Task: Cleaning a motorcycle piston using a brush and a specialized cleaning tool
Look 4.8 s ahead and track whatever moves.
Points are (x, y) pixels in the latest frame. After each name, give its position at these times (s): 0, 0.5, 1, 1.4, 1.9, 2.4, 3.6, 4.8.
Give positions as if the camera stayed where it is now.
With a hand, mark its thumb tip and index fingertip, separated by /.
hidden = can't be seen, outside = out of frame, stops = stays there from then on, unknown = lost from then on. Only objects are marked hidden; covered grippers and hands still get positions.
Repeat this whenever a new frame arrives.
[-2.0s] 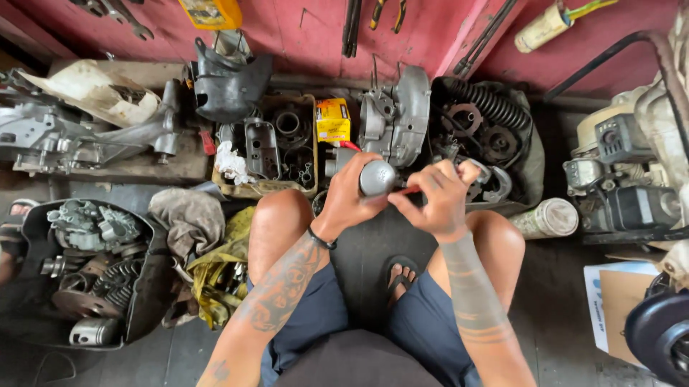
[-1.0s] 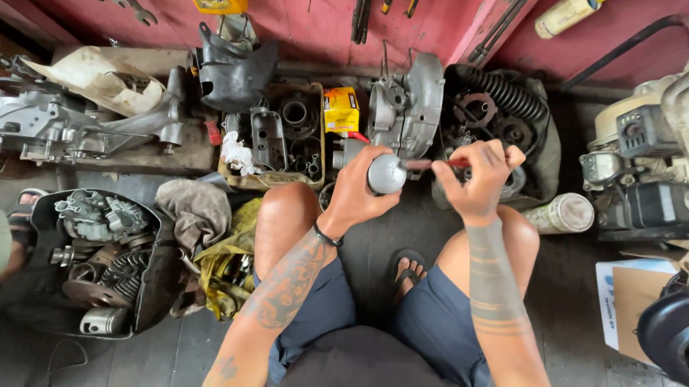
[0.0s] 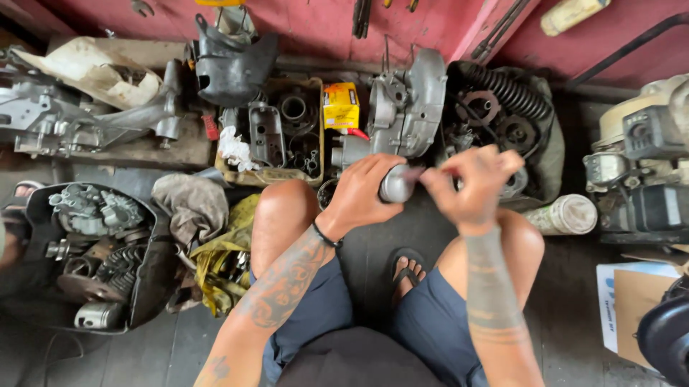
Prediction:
silver motorcycle piston: (396, 184) (399, 187) (397, 186) (394, 187) (398, 189) (398, 189) (394, 180) (387, 172)
red-handled cleaning tool: (433, 173) (431, 175) (427, 177) (430, 177) (435, 170) (435, 170) (416, 192) (420, 186)
left hand: (398, 200)/(406, 161) (399, 202)/(409, 164) (398, 201)/(408, 163) (395, 200)/(407, 163) (398, 201)/(410, 165) (397, 201)/(410, 165) (394, 202)/(402, 164) (402, 195)/(394, 151)
right hand: (422, 170)/(444, 176) (416, 174)/(440, 174) (412, 175)/(438, 173) (417, 171)/(437, 176) (425, 166)/(443, 172) (425, 165)/(446, 171) (400, 188)/(426, 185) (403, 185)/(427, 183)

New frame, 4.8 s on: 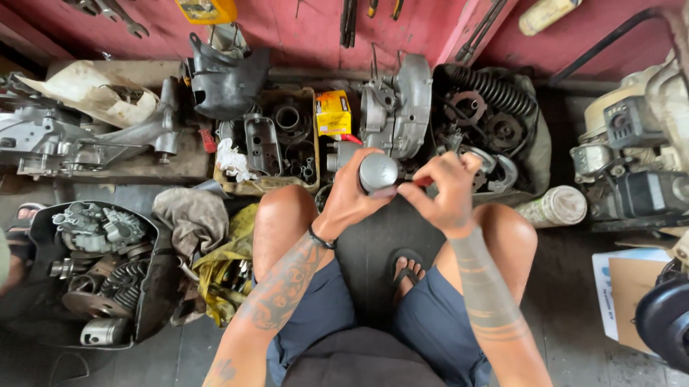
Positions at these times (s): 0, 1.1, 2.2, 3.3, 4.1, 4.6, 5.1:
silver motorcycle piston: (377, 173) (372, 173) (366, 170) (373, 178) (382, 194) stops
red-handled cleaning tool: (409, 185) (403, 187) (410, 179) (424, 165) (413, 181) stops
left hand: (393, 195)/(383, 153) (392, 192)/(376, 151) (391, 185)/(372, 148) (392, 197)/(382, 157) (394, 206)/(398, 171) stops
right hand: (392, 184)/(416, 181) (386, 187)/(407, 183) (397, 178)/(415, 175) (414, 161)/(429, 162) (396, 180)/(415, 175) (389, 180)/(412, 175) (395, 177)/(416, 176)

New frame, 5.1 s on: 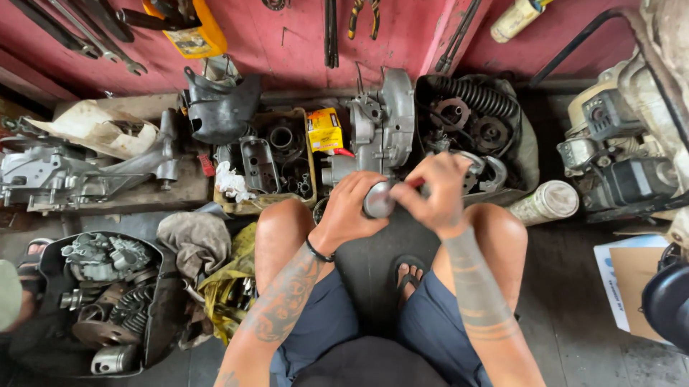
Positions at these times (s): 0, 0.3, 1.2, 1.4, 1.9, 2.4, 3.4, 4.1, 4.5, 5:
silver motorcycle piston: (379, 200) (383, 201) (383, 200) (385, 201) (384, 199) (381, 195) (375, 189) (375, 188) (371, 187) (367, 182)
red-handled cleaning tool: (405, 187) (416, 175) (409, 192) (418, 184) (421, 178) (418, 182) (411, 185) (407, 194) (407, 189) (404, 188)
left hand: (386, 215)/(387, 180) (387, 216)/(391, 181) (385, 214)/(393, 177) (386, 208)/(394, 177) (385, 207)/(393, 175) (385, 209)/(386, 172) (386, 205)/(380, 168) (389, 204)/(379, 167) (386, 202)/(373, 165) (386, 199)/(371, 161)
right hand: (387, 187)/(408, 184) (398, 179)/(420, 179) (388, 194)/(412, 189) (401, 183)/(424, 182) (406, 177)/(429, 177) (403, 182)/(427, 180) (400, 186)/(423, 179) (389, 198)/(413, 190) (389, 190)/(413, 184) (389, 185)/(412, 182)

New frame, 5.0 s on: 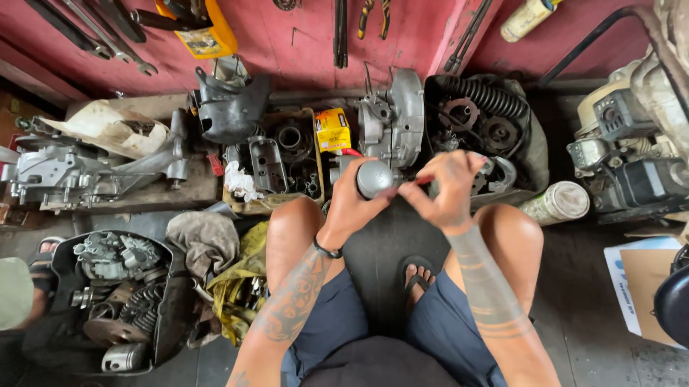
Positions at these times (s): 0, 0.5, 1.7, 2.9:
silver motorcycle piston: (374, 180) (368, 176) (366, 177) (383, 195)
red-handled cleaning tool: (411, 185) (410, 183) (420, 171) (426, 178)
left hand: (392, 197)/(377, 158) (392, 190)/(372, 156) (390, 192)/(372, 156) (402, 212)/(393, 172)
right hand: (396, 182)/(419, 179) (394, 185)/(415, 177) (408, 169)/(426, 167) (418, 175)/(431, 173)

